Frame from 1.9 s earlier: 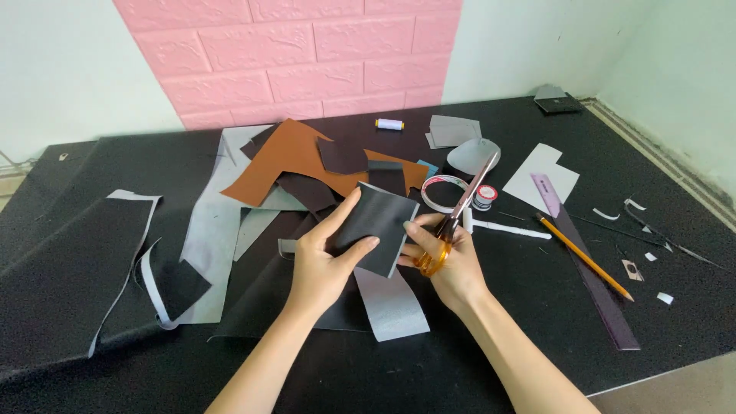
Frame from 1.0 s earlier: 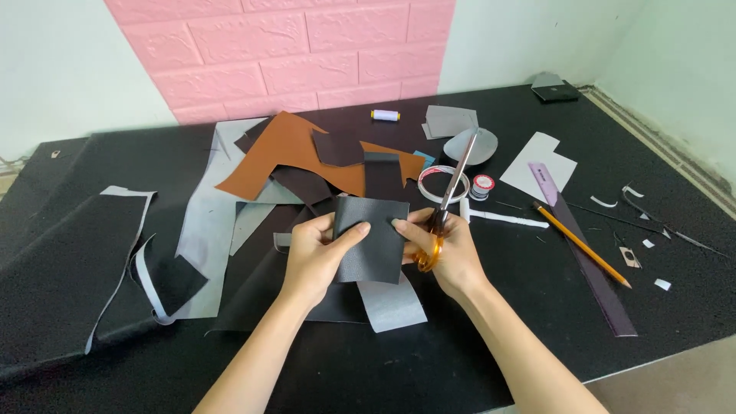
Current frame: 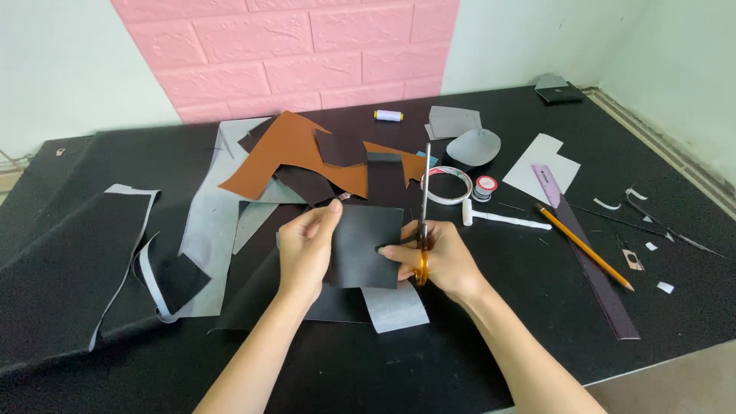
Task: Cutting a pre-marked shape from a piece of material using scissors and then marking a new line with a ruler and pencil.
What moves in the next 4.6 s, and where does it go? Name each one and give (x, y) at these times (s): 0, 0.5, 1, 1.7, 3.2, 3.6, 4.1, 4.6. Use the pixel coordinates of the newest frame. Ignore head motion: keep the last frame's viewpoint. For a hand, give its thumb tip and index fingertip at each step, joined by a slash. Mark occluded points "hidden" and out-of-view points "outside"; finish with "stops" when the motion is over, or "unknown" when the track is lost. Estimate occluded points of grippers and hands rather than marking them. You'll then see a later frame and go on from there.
orange-handled scissors: (423, 230) (417, 232) (502, 234) (498, 296) (434, 221) (436, 229) (423, 263) (422, 262)
rectangular black leather piece with grey back: (366, 246) (360, 246) (446, 264) (427, 291) (398, 256) (354, 227) (340, 214) (333, 211)
large black leather sheet with folded grey edge: (267, 284) (267, 284) (304, 304) (177, 242) (172, 251) stops
left hand: (340, 206)/(343, 210) (340, 209)/(341, 200) (332, 284)/(288, 227) (152, 231)/(104, 195) (405, 235)/(376, 215) (361, 210)/(351, 207) (347, 207)/(338, 215) (362, 212)/(334, 202)
right hand: (386, 255)/(396, 248) (377, 255)/(386, 248) (457, 230)/(471, 244) (475, 317)/(499, 324) (402, 239)/(410, 212) (419, 239)/(422, 220) (401, 273)/(388, 246) (401, 271)/(387, 246)

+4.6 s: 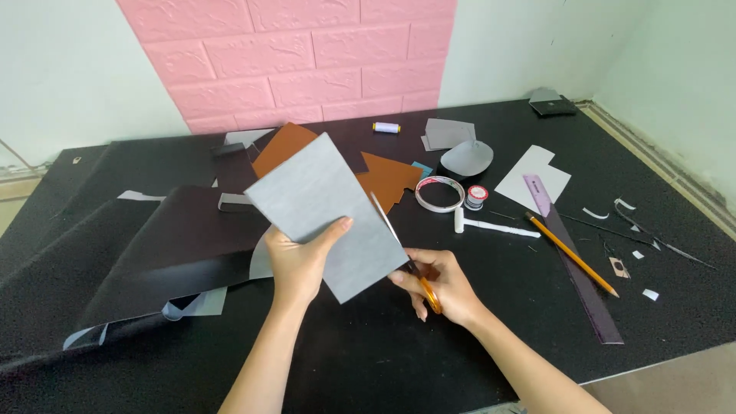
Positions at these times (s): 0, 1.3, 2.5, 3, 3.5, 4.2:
left hand: (356, 219)/(331, 209) (341, 211)/(325, 213) (357, 217)/(334, 214) stops
right hand: (392, 274)/(380, 250) (394, 284)/(386, 266) (394, 279)/(384, 254) stops

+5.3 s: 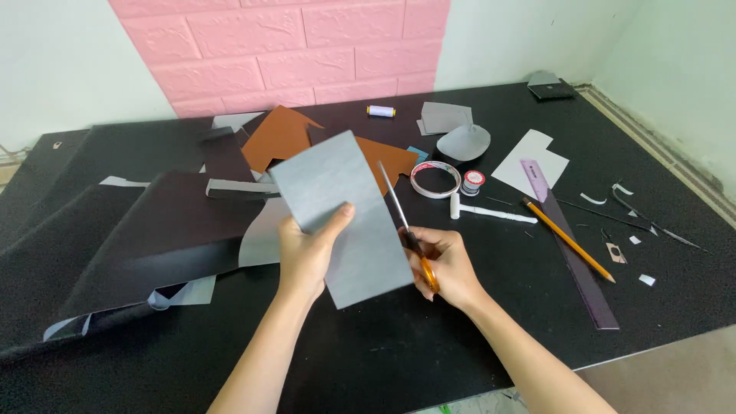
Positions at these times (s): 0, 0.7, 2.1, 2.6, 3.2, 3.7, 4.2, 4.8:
rectangular black leather piece with grey back: (345, 219) (368, 230) (361, 227) (364, 229) stops
left hand: (363, 204)/(347, 213) (368, 208)/(361, 239) (357, 205)/(357, 226) (361, 207)/(360, 229) (362, 203)/(357, 232) (365, 207)/(361, 231) stops
right hand: (403, 259)/(392, 232) (389, 252)/(383, 224) (397, 257)/(389, 236) stops

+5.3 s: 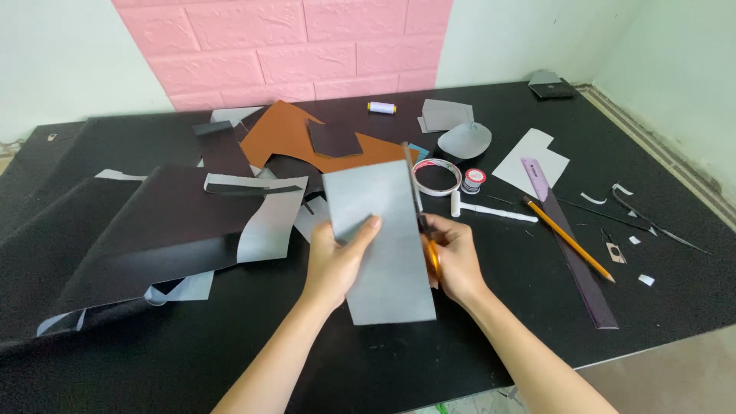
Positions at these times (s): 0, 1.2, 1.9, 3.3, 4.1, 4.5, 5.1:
orange-handled scissors: (423, 224) (474, 201) (426, 223) (427, 225) (429, 227) stops
rectangular black leather piece with grey back: (379, 243) (368, 205) (338, 187) (341, 189) (342, 191) (349, 198) (348, 197)
left hand: (394, 215)/(380, 237) (325, 197)/(319, 201) (291, 184)/(292, 186) (293, 188)/(291, 184) (293, 191)/(291, 183) (298, 197)/(295, 185) (300, 197)/(297, 188)
right hand: (410, 238)/(400, 228) (447, 200)/(451, 194) (408, 237)/(405, 222) (407, 235)/(406, 222) (408, 235)/(404, 228) (411, 232)/(405, 217) (412, 229)/(409, 211)

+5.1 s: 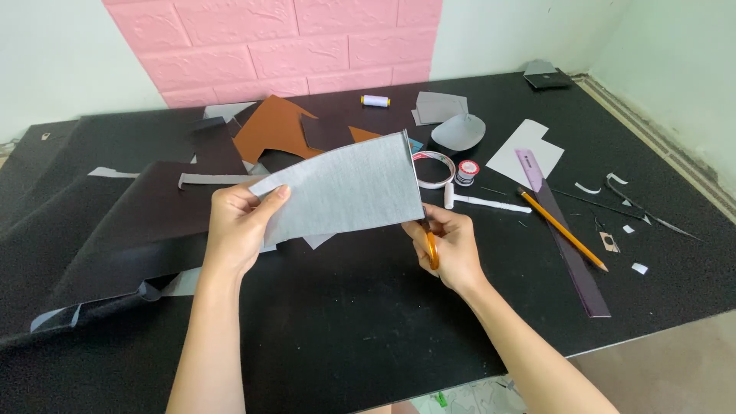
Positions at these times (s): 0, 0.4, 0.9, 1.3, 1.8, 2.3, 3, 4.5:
orange-handled scissors: (425, 222) (424, 222) (424, 223) (447, 202) (442, 203) (441, 202) (412, 220) (412, 221)
rectangular black leather piece with grey back: (340, 191) (338, 192) (339, 193) (337, 193) (334, 205) (323, 182) (310, 173) (308, 172)
left hand: (292, 191)/(290, 182) (290, 190)/(288, 181) (287, 192)/(287, 183) (286, 191)/(284, 197) (301, 190)/(299, 199) (298, 187)/(291, 183) (284, 180)/(278, 178) (286, 178)/(279, 179)
right hand: (404, 221)/(402, 203) (403, 224)/(400, 202) (405, 227)/(399, 207) (425, 202)/(416, 196) (409, 218)/(416, 198) (418, 201)/(419, 193) (392, 230)/(392, 217) (394, 231)/(393, 215)

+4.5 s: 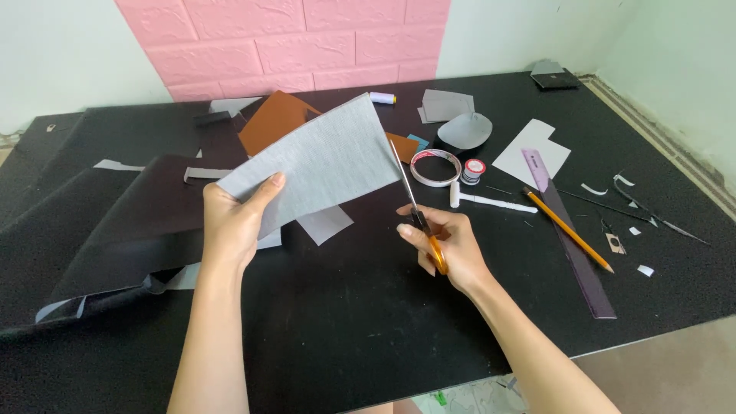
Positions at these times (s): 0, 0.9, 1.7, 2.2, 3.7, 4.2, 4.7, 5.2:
rectangular black leather piece with grey back: (315, 168) (314, 168) (314, 168) (314, 168) (322, 173) (328, 177) (330, 177) (337, 184)
left hand: (294, 174)/(286, 174) (294, 173)/(286, 175) (291, 174)/(284, 169) (291, 173)/(284, 174) (298, 177)/(291, 172) (307, 181)/(302, 177) (306, 184)/(300, 176) (310, 191)/(304, 176)

